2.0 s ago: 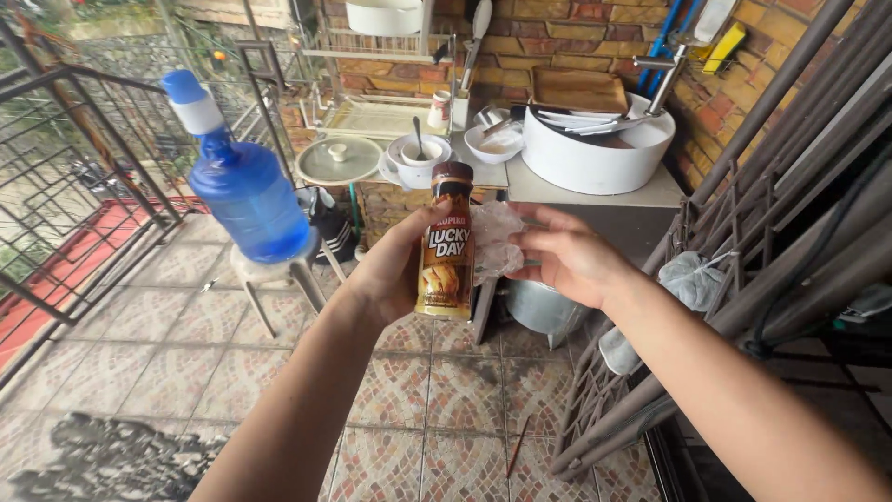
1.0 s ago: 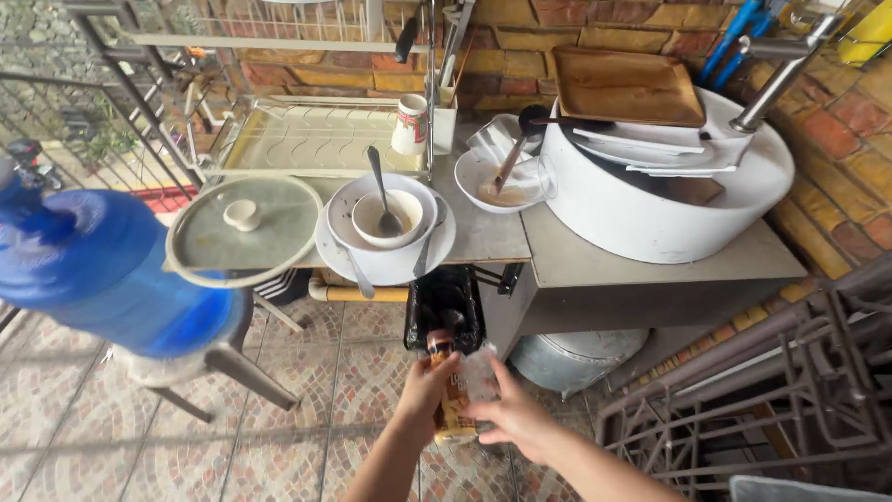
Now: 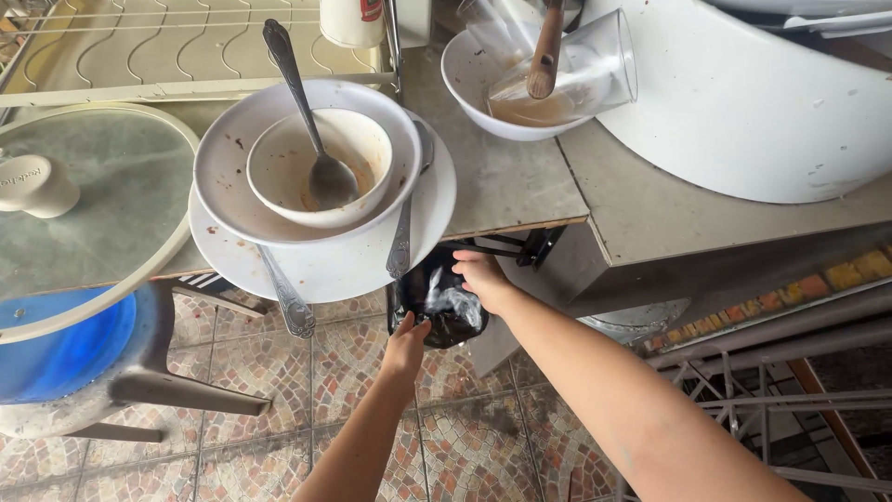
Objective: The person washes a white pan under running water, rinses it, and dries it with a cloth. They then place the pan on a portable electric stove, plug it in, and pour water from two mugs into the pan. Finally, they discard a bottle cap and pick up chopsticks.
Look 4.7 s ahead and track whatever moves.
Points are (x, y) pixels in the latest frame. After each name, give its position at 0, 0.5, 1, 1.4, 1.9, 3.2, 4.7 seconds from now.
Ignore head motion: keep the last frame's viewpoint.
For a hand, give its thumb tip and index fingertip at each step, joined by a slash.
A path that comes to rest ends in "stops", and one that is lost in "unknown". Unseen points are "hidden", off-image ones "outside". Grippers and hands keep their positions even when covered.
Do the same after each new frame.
reddish-brown chopstick: outside outside outside outside outside (535, 469) outside
left hand: (428, 323)/(409, 314) (431, 331)/(421, 326) (451, 439)/(451, 421) outside outside outside (794, 245)/(768, 170)
right hand: (455, 266)/(452, 253) (468, 279)/(461, 274) (528, 385)/(513, 378) (559, 484)/(550, 477) outside (535, 496)/outside (861, 93)/(822, 122)

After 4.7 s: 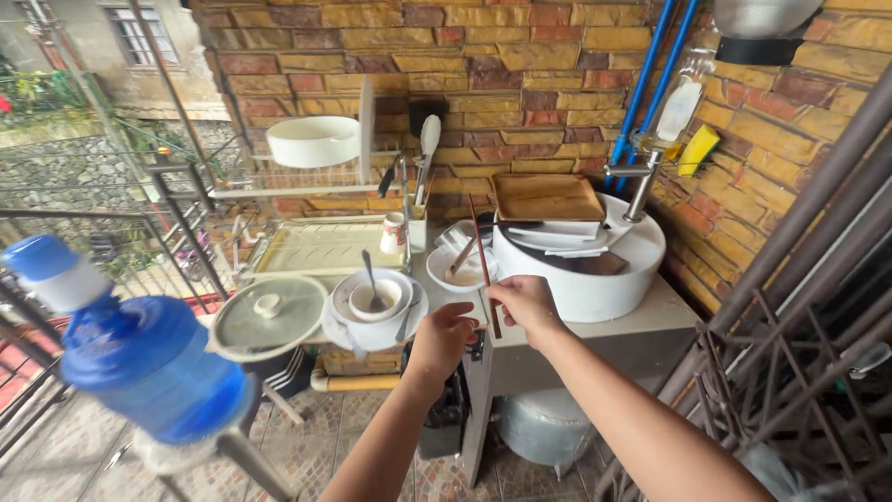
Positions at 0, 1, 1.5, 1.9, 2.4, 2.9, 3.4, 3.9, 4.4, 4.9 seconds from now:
reddish-brown chopstick: (484, 266) (560, 223) (528, 194) hidden hidden hidden hidden hidden hidden hidden
left hand: (463, 330)/(471, 313) (525, 208)/(534, 208) (499, 181)/(504, 185) (407, 184)/(410, 186) (276, 311)/(277, 306) outside unknown
right hand: (489, 294)/(491, 301) (593, 227)/(593, 227) (529, 169)/(528, 169) (432, 162)/(428, 164) (301, 249)/(293, 256) outside unknown

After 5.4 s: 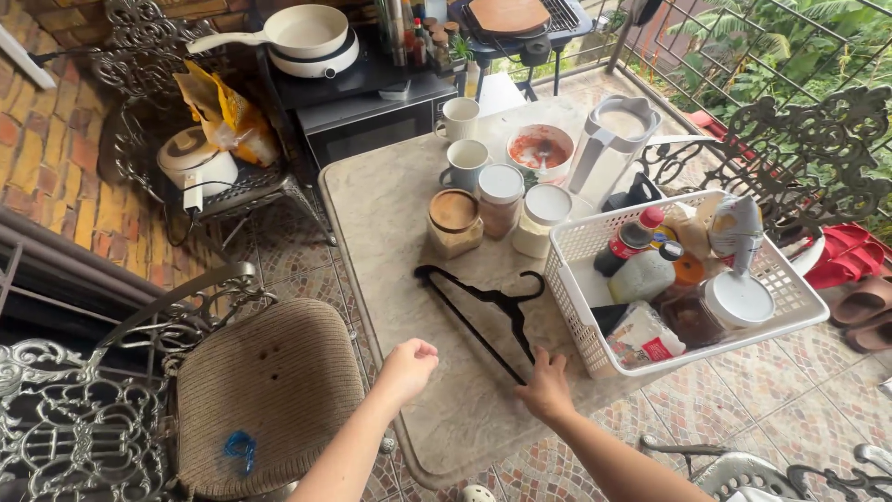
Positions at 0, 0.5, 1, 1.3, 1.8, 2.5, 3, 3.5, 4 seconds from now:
black plastic clothes hanger: (491, 310) (325, 416) outside outside outside outside outside outside outside
left hand: (433, 359)/(432, 354) (333, 343)/(314, 297) outside outside outside outside outside outside outside
right hand: (519, 393)/(539, 349) (452, 360)/(458, 326) outside unknown

